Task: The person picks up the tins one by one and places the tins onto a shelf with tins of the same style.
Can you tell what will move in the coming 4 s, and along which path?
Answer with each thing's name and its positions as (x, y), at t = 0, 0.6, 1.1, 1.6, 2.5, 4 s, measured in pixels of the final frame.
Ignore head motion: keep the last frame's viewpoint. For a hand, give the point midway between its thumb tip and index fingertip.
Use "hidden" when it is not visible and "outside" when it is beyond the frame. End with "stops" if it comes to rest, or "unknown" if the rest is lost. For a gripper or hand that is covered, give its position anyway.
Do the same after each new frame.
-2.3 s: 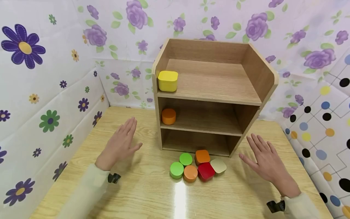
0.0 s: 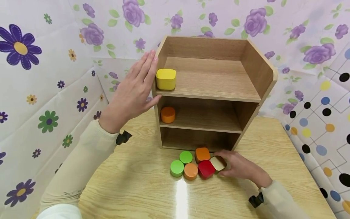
gold square tin: (218, 164) (220, 165) (222, 165) (218, 162) (204, 135) (194, 77)
right hand: (213, 163) (214, 165) (216, 165) (211, 161) (199, 136) (189, 80)

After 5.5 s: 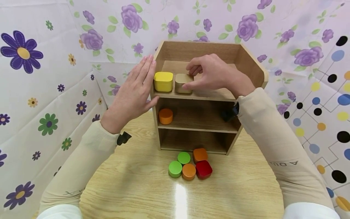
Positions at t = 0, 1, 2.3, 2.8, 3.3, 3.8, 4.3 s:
right hand: (184, 81) (208, 100) (207, 162) (204, 167) (202, 168) stops

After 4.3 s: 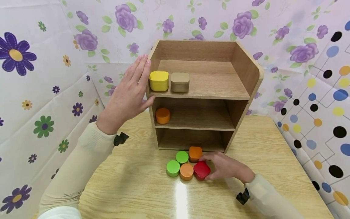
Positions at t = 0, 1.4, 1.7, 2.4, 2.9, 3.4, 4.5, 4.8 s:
red square tin: (202, 170) (203, 166) (203, 162) (204, 135) (207, 108) (206, 86) (202, 84) (202, 84)
right hand: (200, 168) (202, 165) (200, 160) (203, 135) (207, 108) (207, 87) (202, 84) (204, 82)

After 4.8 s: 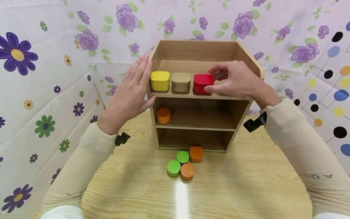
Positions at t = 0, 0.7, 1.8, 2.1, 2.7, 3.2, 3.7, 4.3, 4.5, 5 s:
orange square tin: (196, 155) (196, 155) (196, 155) (196, 155) (196, 155) (196, 154) (196, 155) (200, 158) (200, 159) (205, 165)
right hand: (205, 83) (216, 84) (207, 134) (202, 143) (196, 149) (194, 151) (193, 154) (196, 156) (197, 158) (201, 162)

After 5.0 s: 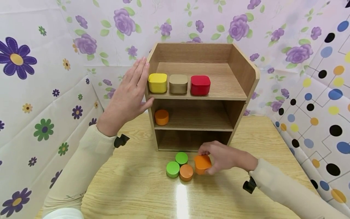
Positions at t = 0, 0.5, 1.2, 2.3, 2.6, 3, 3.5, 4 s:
orange square tin: (203, 164) (212, 160) (229, 140) (231, 96) (230, 87) (228, 85) stops
right hand: (199, 163) (208, 159) (224, 140) (228, 98) (226, 89) (223, 85) stops

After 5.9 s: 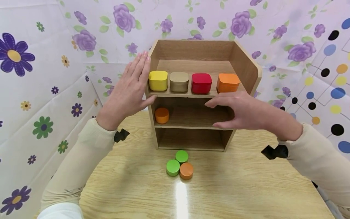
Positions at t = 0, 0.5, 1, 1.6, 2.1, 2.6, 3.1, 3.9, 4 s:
orange round tin: (186, 171) (186, 171) (186, 171) (186, 171) (186, 171) (186, 172) (186, 173) (186, 158) (186, 156)
right hand: (208, 117) (195, 143) (190, 160) (187, 168) (183, 170) (183, 171) (184, 171) (184, 157) (185, 155)

